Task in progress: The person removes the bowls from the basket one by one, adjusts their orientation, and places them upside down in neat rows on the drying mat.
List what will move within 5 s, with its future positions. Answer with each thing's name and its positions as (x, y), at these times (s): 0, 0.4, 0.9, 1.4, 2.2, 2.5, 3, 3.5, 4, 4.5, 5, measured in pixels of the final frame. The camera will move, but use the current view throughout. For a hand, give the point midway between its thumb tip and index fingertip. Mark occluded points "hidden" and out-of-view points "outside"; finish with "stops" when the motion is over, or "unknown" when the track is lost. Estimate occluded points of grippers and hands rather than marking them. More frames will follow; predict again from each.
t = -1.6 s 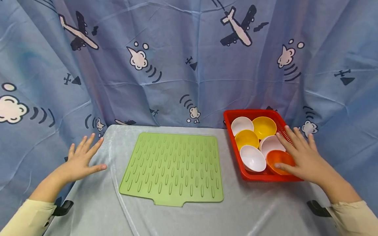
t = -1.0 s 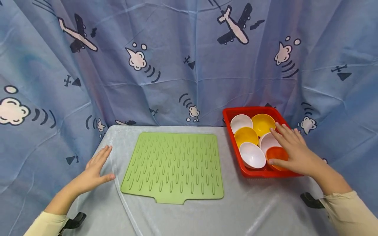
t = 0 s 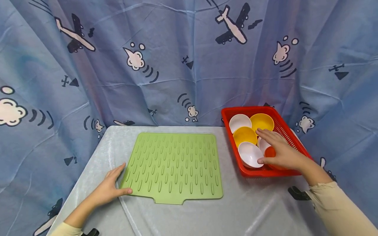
white bowl: (251, 155) (251, 155) (251, 155) (251, 154) (251, 150) (255, 145) (253, 145) (235, 150) (210, 162) (201, 167) (200, 167)
left hand: (136, 176) (136, 178) (136, 180) (136, 180) (135, 180) (135, 180) (136, 180) (136, 180) (135, 181) (135, 170) (173, 160)
right hand: (262, 146) (257, 150) (256, 152) (256, 155) (255, 150) (259, 145) (257, 144) (238, 150) (215, 162) (206, 167) (206, 167)

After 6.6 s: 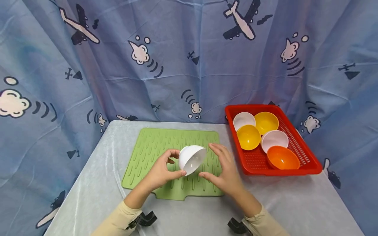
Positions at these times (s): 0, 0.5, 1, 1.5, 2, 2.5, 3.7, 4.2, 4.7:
white bowl: (192, 160) (195, 164) (195, 167) (193, 164) (188, 160) (172, 151) (150, 138) stops
left hand: (191, 163) (193, 168) (192, 168) (189, 165) (184, 160) (169, 151) (149, 139) (150, 140) (153, 134)
right hand: (209, 159) (210, 162) (208, 165) (208, 165) (202, 161) (185, 151) (163, 138) (162, 140) (162, 141)

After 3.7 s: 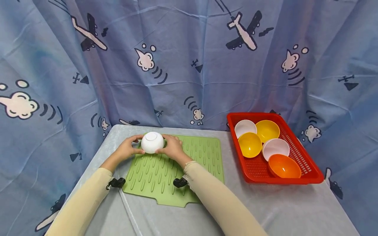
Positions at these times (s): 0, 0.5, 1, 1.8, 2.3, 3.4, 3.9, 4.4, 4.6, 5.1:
yellow bowl: (250, 145) (250, 145) (250, 145) (250, 145) (250, 145) (250, 145) (250, 145) (249, 143) (249, 143) (249, 135)
left hand: (152, 144) (151, 145) (155, 139) stops
right hand: (165, 143) (164, 145) (163, 146) (169, 142) (199, 126) (255, 140) (255, 139) (254, 143) (254, 144) (254, 135)

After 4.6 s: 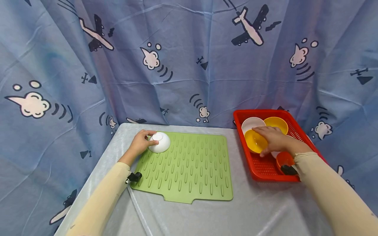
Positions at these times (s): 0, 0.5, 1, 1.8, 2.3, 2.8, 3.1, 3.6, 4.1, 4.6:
yellow bowl: (256, 141) (256, 132) (253, 125) (217, 156) (211, 161) (207, 164) (206, 164) (205, 165) (200, 162) (202, 164)
left hand: (164, 137) (164, 137) (164, 137) (162, 139) (175, 145) (199, 164) (202, 168) (202, 167) (199, 165) (200, 169)
right hand: (261, 142) (261, 132) (258, 126) (223, 155) (217, 160) (213, 163) (212, 165) (210, 165) (215, 158) (215, 162)

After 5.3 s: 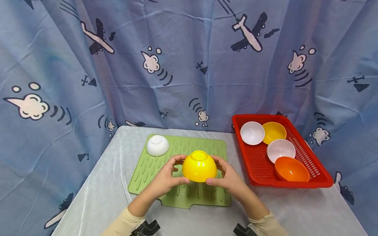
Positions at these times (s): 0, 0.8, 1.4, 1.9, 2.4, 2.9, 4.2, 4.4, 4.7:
yellow bowl: (200, 167) (185, 164) (160, 165) (149, 166) (149, 169) stops
left hand: (195, 167) (183, 163) (158, 164) (149, 166) (149, 169) (157, 163) stops
right hand: (212, 166) (198, 166) (172, 165) (162, 165) (162, 169) (162, 170) (217, 133) (232, 125) (250, 119)

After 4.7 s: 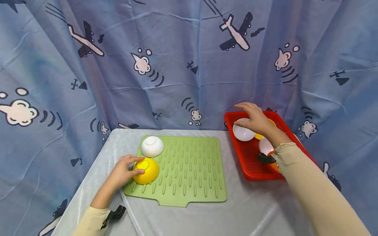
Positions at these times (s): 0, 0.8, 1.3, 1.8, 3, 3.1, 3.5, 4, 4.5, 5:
white bowl: (243, 130) (243, 129) (241, 128) (240, 124) (220, 137) (215, 142) (198, 155) (192, 167) (189, 166) (186, 165)
left hand: (151, 165) (150, 164) (151, 164) (151, 164) (151, 163) (153, 161) (176, 158) (187, 166) (187, 166) (188, 170)
right hand: (241, 116) (250, 125) (249, 129) (248, 125) (227, 137) (223, 141) (207, 156) (201, 167) (199, 168) (204, 163)

